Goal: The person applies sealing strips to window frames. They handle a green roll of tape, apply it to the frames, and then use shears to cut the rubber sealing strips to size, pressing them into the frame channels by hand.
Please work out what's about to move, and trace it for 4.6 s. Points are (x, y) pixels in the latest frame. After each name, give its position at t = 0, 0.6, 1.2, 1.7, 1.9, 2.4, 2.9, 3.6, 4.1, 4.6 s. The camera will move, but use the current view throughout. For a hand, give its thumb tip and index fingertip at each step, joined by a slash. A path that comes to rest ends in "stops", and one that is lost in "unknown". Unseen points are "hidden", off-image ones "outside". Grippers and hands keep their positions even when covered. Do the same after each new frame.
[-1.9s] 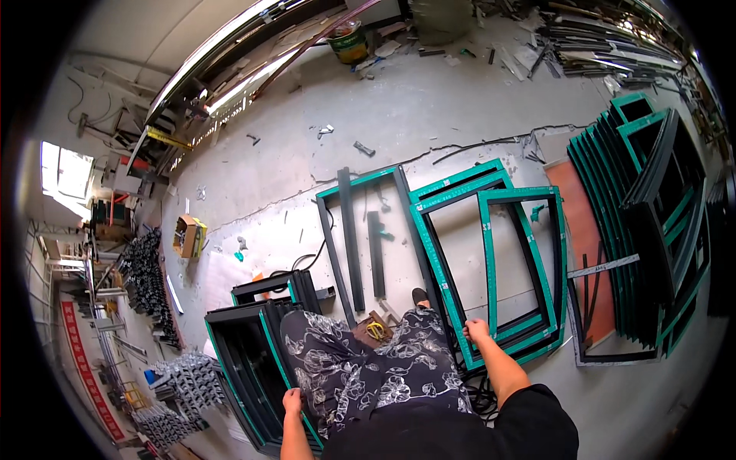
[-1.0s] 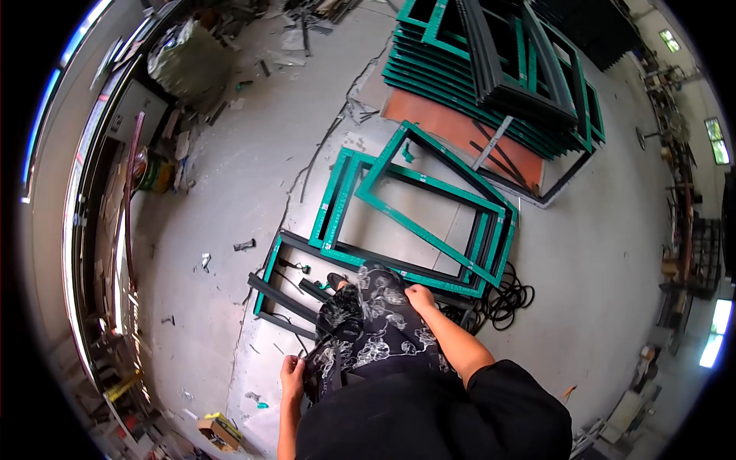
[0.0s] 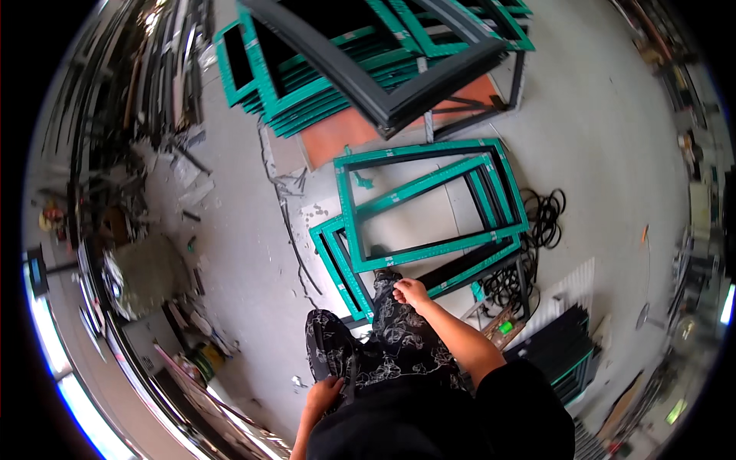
green-taped black window frame: (428, 205) (428, 205) (428, 205) (428, 205) (428, 205) (428, 205) (428, 205) (428, 205) (407, 201) (418, 207)
left hand: (342, 379)/(338, 383) (256, 322)/(256, 329) (282, 324)/(274, 323) (310, 344)/(294, 340) (305, 326)/(290, 325) (255, 263)/(255, 263) (221, 270)/(221, 269) (222, 251)/(214, 262) (336, 179)/(340, 189) (354, 195)/(359, 197)
right hand: (395, 283)/(394, 287) (377, 341)/(378, 343) (377, 351)/(373, 351) (397, 335)/(395, 335) (387, 326)/(386, 329) (314, 272)/(321, 273) (269, 303)/(276, 305) (252, 334)/(246, 331) (399, 248)/(403, 248) (418, 269)/(412, 262)

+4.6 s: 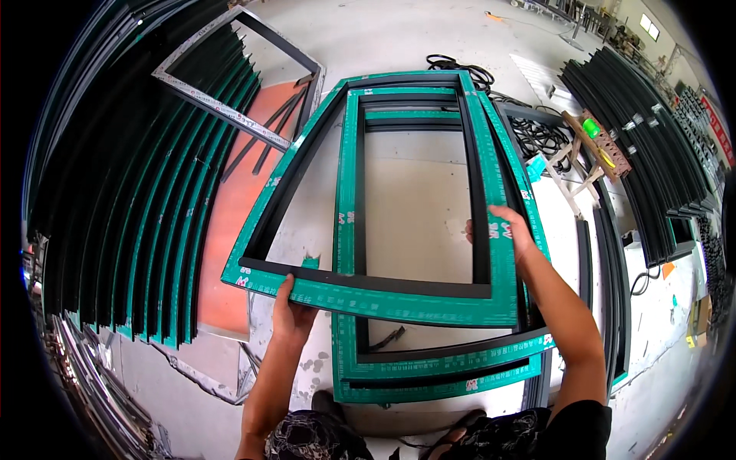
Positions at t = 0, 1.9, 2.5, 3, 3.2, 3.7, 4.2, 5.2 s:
green-taped black window frame: (379, 193) (433, 231) (411, 245) (407, 240) (430, 234) (447, 249) (426, 255) (448, 253)
short black strip: (584, 262) (584, 262) (584, 262) (584, 262) (584, 262) (584, 262) (587, 274) (636, 249)
left hand: (289, 276)/(304, 274) (391, 388)/(392, 345) (237, 288)/(238, 268) (316, 298)/(325, 288) (329, 252)/(340, 243) (322, 250)/(324, 247) (333, 269)/(309, 250) (475, 382)/(480, 341)
right hand: (493, 207)/(474, 221) (514, 296)/(506, 278) (426, 365)/(425, 340) (521, 387)/(532, 379) (509, 391)/(520, 383) (404, 385)/(419, 374) (584, 319)/(590, 316) (592, 314)/(595, 322)

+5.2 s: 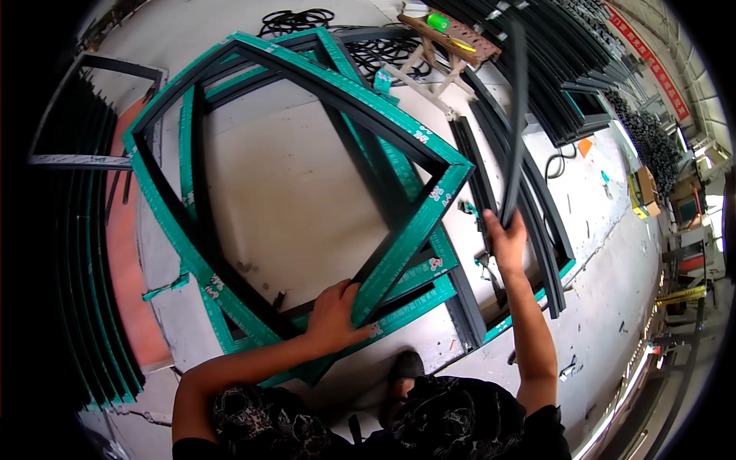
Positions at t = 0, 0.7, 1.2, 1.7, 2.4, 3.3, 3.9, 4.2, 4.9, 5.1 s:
green-taped black window frame: (293, 201) (302, 194) (297, 182) (303, 203) (302, 210) (296, 204) (321, 200) (309, 208) stops
short black strip: (516, 124) (294, 239) (451, 156) (472, 270) (466, 281) (466, 281) (466, 281) (466, 281) (350, 212) (306, 290)
green protective film strip: (397, 264) (397, 264) (397, 264) (356, 315) (354, 304) (319, 347) hidden hidden hidden hidden
left hand: (369, 329)/(353, 282) (310, 378)/(310, 345) (269, 339)/(268, 313) (426, 262)/(425, 259) (430, 273)/(431, 271) (356, 321)/(350, 323) unknown
right hand: (484, 211)/(494, 219) (385, 297)/(406, 284) (426, 262)/(444, 265) (443, 337)/(456, 343) (445, 239)/(447, 237) (418, 227)/(437, 223) (437, 229)/(453, 223) (505, 228)/(512, 234) (439, 249)/(438, 224) (355, 279)/(349, 261)

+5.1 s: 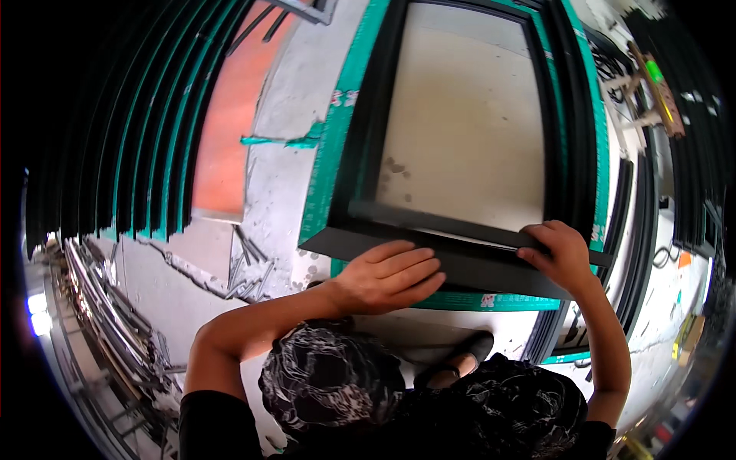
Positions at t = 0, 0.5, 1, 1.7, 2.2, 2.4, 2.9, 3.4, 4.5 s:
green-taped black window frame: (460, 138) (460, 138) (466, 152) (463, 155) (464, 154) (466, 156) (479, 151) (487, 132) (482, 116)
short black strip: (466, 230) (447, 242) (460, 249) (455, 249) (453, 249) (455, 250) (456, 251) (468, 250) (468, 250)
long black strip: (644, 242) (644, 242) (644, 242) (644, 242) (644, 242) (644, 242) (644, 242) (637, 273) (685, 247)
left hand: (419, 285)/(437, 277) (408, 279)/(417, 222) (395, 266)/(415, 223) (390, 259)/(408, 224) (388, 264)/(407, 228) (400, 269)/(422, 226) (399, 267)/(422, 230) (381, 263)/(397, 224) (341, 182)/(325, 142)
right hand: (526, 252)/(530, 232) (497, 259)/(507, 246) (488, 257)/(497, 251) (494, 258)/(504, 261) (501, 285)/(513, 251) (502, 283)/(513, 251) (505, 285)/(517, 251) (597, 341)/(608, 342) (600, 340)/(606, 343)

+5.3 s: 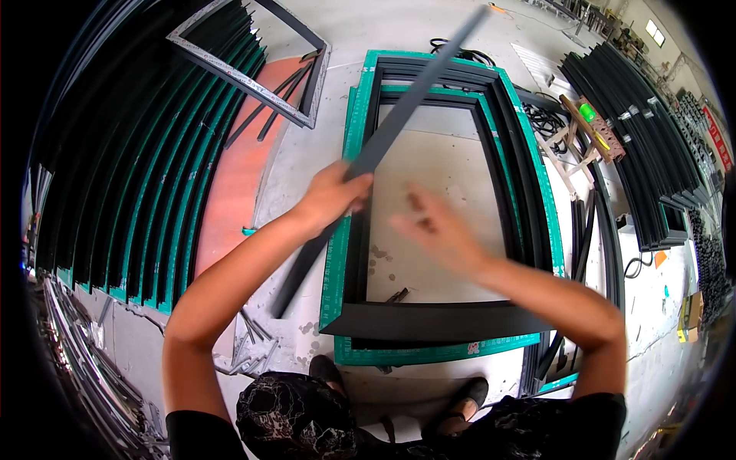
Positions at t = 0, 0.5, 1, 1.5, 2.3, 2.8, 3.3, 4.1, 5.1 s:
green-taped black window frame: (443, 195) (443, 195) (443, 195) (443, 195) (443, 195) (430, 204) (426, 208) (424, 192) (461, 220)
long black strip: (374, 155) (393, 186) (379, 180) (377, 179) (370, 182) (360, 185) (357, 189) (365, 175) (373, 188)
left hand: (372, 173)/(366, 185) (402, 202)/(386, 194) (386, 193)/(370, 186) (383, 196)/(366, 186) (376, 199)/(359, 189) (360, 191)/(327, 176) (364, 203)/(330, 178) (370, 204)/(335, 180) (361, 205)/(335, 180)
right hand: (397, 220)/(411, 190) (383, 236)/(392, 219) (378, 220)/(378, 211) (372, 225)/(370, 216) (366, 225)/(362, 220) (353, 227)/(359, 216) (349, 233)/(356, 216) (352, 143)/(376, 144) (612, 249)/(615, 255)

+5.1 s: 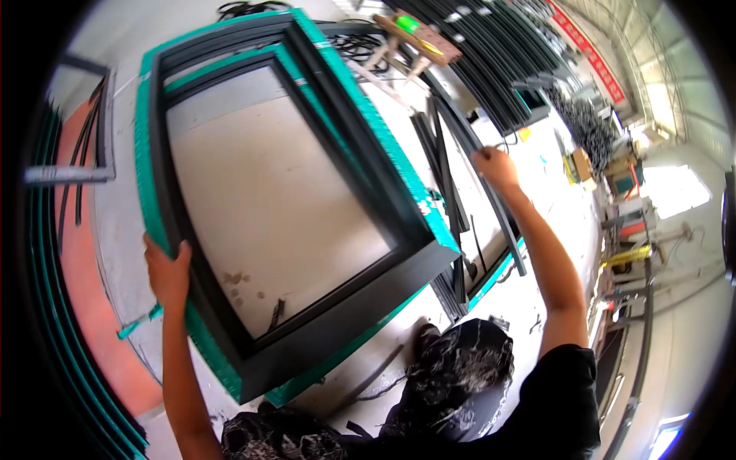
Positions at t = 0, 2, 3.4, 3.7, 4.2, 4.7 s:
green-taped black window frame: (287, 195) (294, 187) (288, 187) (283, 192) (265, 189) (288, 182)
long black strip: (481, 167) (348, 144) (346, 138) (345, 145) (339, 139) (337, 150)
left hand: (180, 245)/(144, 234) (399, 224)/(391, 223) (406, 222)/(395, 219) (412, 242)/(397, 243) (412, 249)/(395, 247) (415, 258)/(400, 251)
right hand: (472, 154)/(477, 157) (402, 168)/(402, 158) (366, 176)/(387, 142) (372, 194)/(391, 160) (319, 103)/(337, 99) (354, 103)/(345, 118)

